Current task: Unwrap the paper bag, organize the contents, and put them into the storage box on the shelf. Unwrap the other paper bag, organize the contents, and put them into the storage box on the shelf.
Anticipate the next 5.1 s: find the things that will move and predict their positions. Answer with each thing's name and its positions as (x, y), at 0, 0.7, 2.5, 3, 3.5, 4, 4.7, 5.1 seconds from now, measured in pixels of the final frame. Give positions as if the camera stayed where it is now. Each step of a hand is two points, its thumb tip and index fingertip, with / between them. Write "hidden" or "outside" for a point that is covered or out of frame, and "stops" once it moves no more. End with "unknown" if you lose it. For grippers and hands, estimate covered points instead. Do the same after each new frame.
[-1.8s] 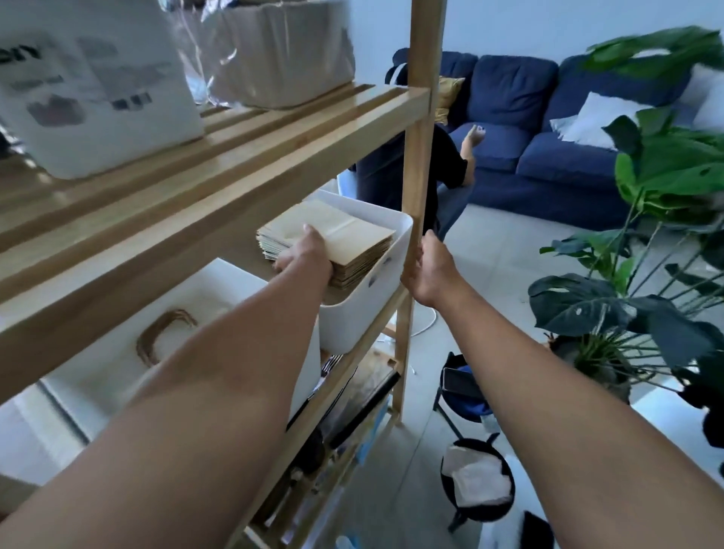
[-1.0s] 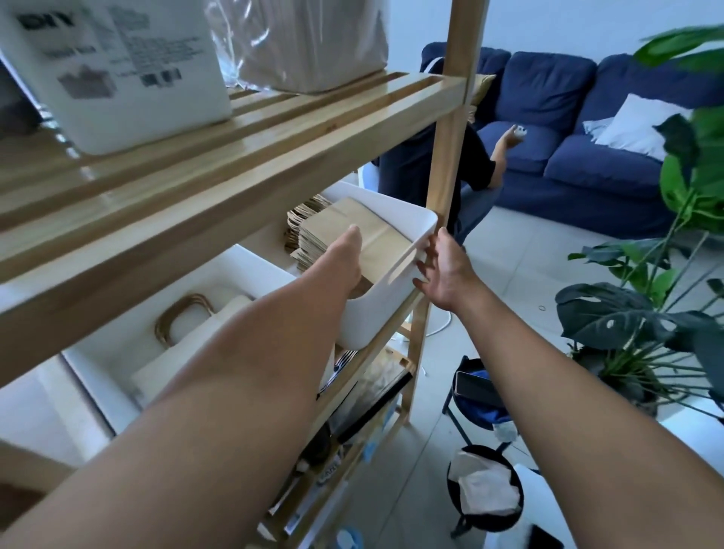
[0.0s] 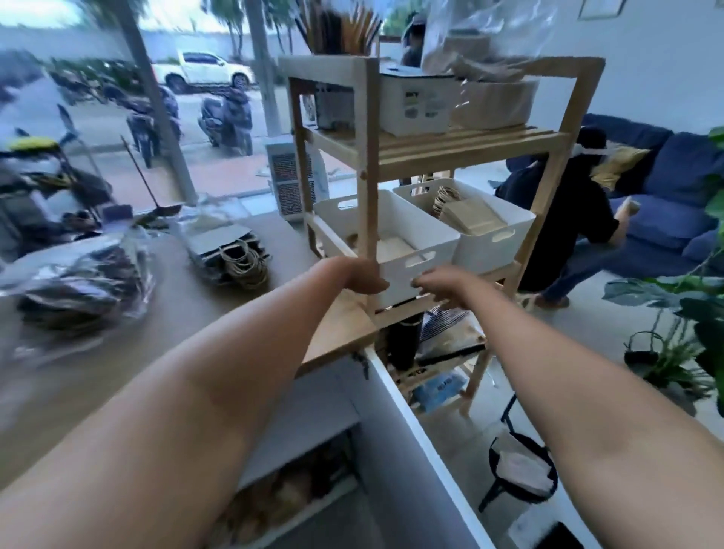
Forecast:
stack of large brown paper bags: (85, 283) (85, 283) (85, 283) (88, 274) (83, 275) (73, 272) (86, 271) (82, 266)
plastic pack of large paper bags: (81, 297) (81, 297) (82, 305) (98, 312) (100, 313) (98, 313) (104, 315) (107, 316)
left hand: (384, 283)/(373, 272) (30, 302)/(6, 275) outside (3, 251)/(3, 245) outside/(5, 253) outside outside/(0, 255) (7, 262)/outside
right hand: (412, 282)/(417, 286) (119, 295)/(126, 297) (97, 241)/(114, 252) (91, 242)/(117, 257) (72, 245)/(107, 251) (53, 250)/(73, 253) (66, 244)/(120, 253) (33, 242)/(52, 265)

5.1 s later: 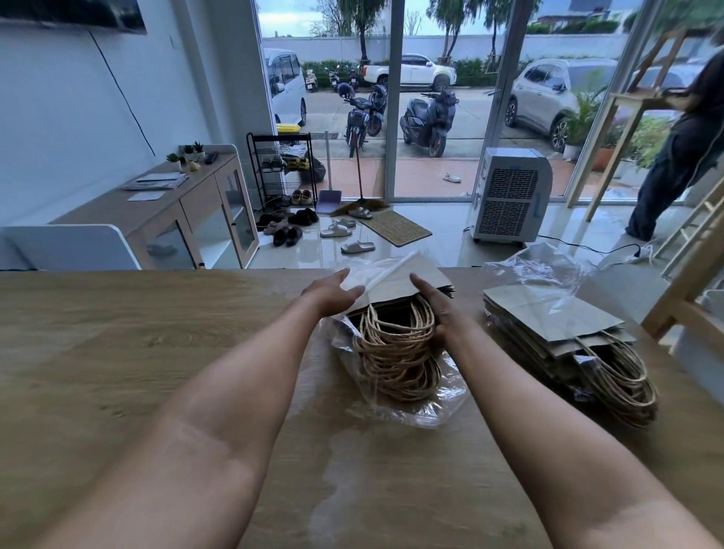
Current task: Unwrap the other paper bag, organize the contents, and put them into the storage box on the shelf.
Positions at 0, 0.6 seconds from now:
right hand: (399, 277)/(393, 298) (400, 303)/(409, 313)

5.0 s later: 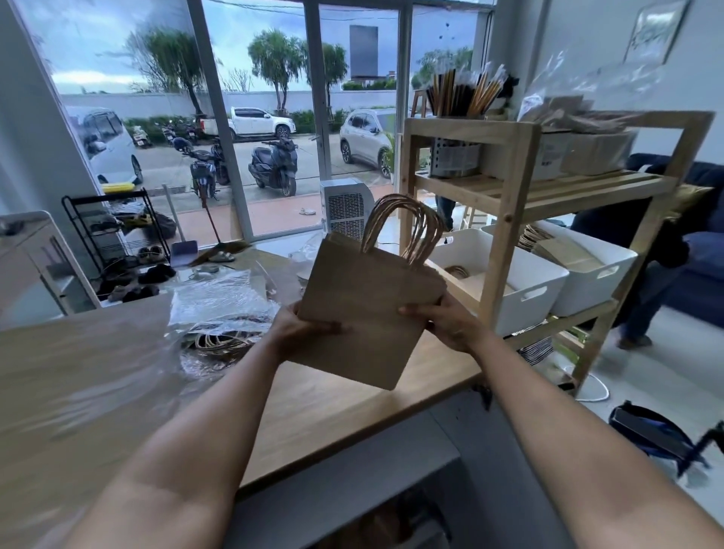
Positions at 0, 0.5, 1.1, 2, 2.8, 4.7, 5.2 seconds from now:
stack of large brown paper bags: (364, 310) (371, 327) (384, 335) (652, 359) (596, 277) (480, 270) (482, 281)
left hand: (345, 329)/(332, 310) (349, 365)/(345, 336) (347, 326)/(339, 304) (627, 317)/(605, 315) (598, 240)/(591, 245) (473, 254)/(454, 258) (490, 269)/(465, 279)
right hand: (400, 314)/(406, 279) (408, 332)/(410, 287) (432, 327)/(433, 297) outside (650, 272)/(650, 278) (517, 258)/(510, 255) (514, 271)/(506, 269)

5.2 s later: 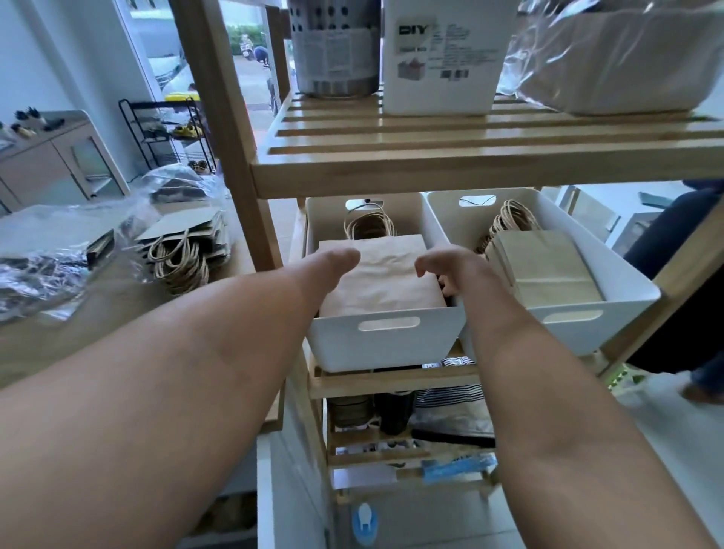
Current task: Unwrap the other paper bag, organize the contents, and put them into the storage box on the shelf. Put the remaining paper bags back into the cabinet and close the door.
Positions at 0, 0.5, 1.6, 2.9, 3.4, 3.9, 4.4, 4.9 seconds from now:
stack of large brown paper bags: (379, 275) (384, 248) stops
plastic pack of large paper bags: (57, 255) (57, 255) (57, 255) (23, 240) (11, 235) outside outside outside
left hand: (363, 262)/(338, 268) (384, 277)/(375, 286) outside outside (10, 224)/(17, 241) outside outside outside
right hand: (415, 273)/(418, 266) (432, 281)/(433, 283) (29, 273)/(31, 283) (104, 230)/(110, 228) (106, 227)/(116, 240) (64, 230)/(90, 243) outside outside

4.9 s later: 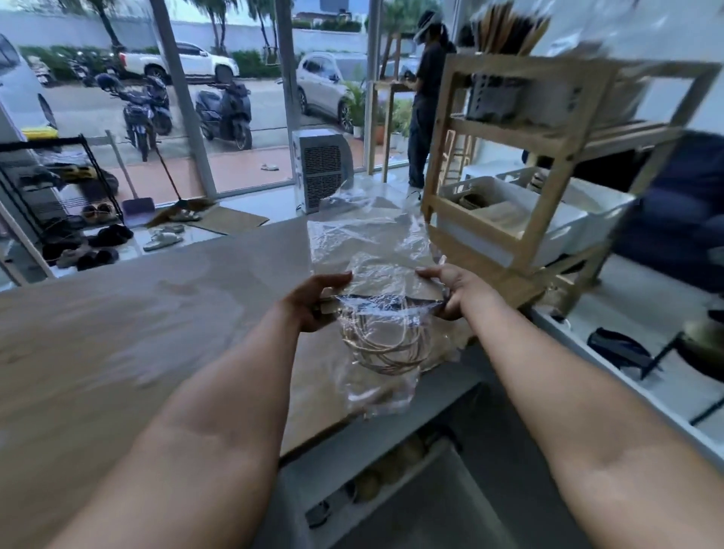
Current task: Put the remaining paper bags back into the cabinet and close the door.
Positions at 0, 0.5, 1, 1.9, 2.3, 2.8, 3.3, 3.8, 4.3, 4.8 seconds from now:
plastic pack of large paper bags: (379, 283) (640, 445) outside (376, 468) (359, 445) (355, 454) (414, 477) stops
left hand: (354, 279)/(347, 285) (565, 411)/(560, 423) (534, 529)/(527, 542) (379, 485)/(362, 489) (355, 445)/(328, 450) (382, 459)/(372, 457) (505, 406)/(459, 385) (478, 298)/(430, 275) (394, 236)/(394, 244) (370, 206)/(355, 226)
right hand: (410, 279)/(414, 284) (640, 418)/(643, 425) (599, 528)/(600, 536) (393, 444)/(398, 448) (373, 407)/(382, 414) (427, 421)/(425, 422) (526, 408)/(529, 413) (520, 301)/(526, 298) (475, 234)/(478, 239) (448, 203)/(442, 212)

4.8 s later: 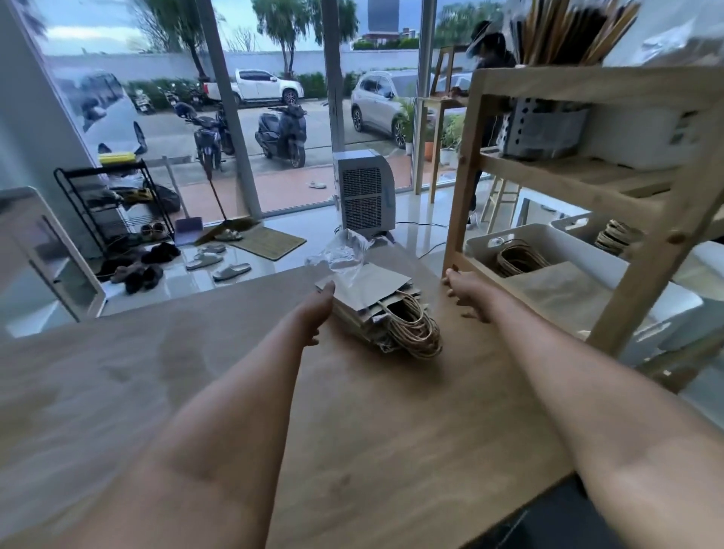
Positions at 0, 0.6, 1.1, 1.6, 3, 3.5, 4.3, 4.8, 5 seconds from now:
plastic pack of small paper bags: (373, 298) (369, 301) (375, 308) (409, 358) outside outside (451, 487) (461, 506) (461, 506)
left hand: (332, 278)/(320, 297) (340, 279)/(318, 301) (356, 291)/(332, 308) (380, 341)/(357, 347) outside outside unknown
right hand: (446, 270)/(440, 279) (383, 274)/(395, 280) (390, 291)/(388, 287) (432, 347)/(441, 340) outside outside (487, 457)/(480, 463) (518, 525)/(510, 514) outside

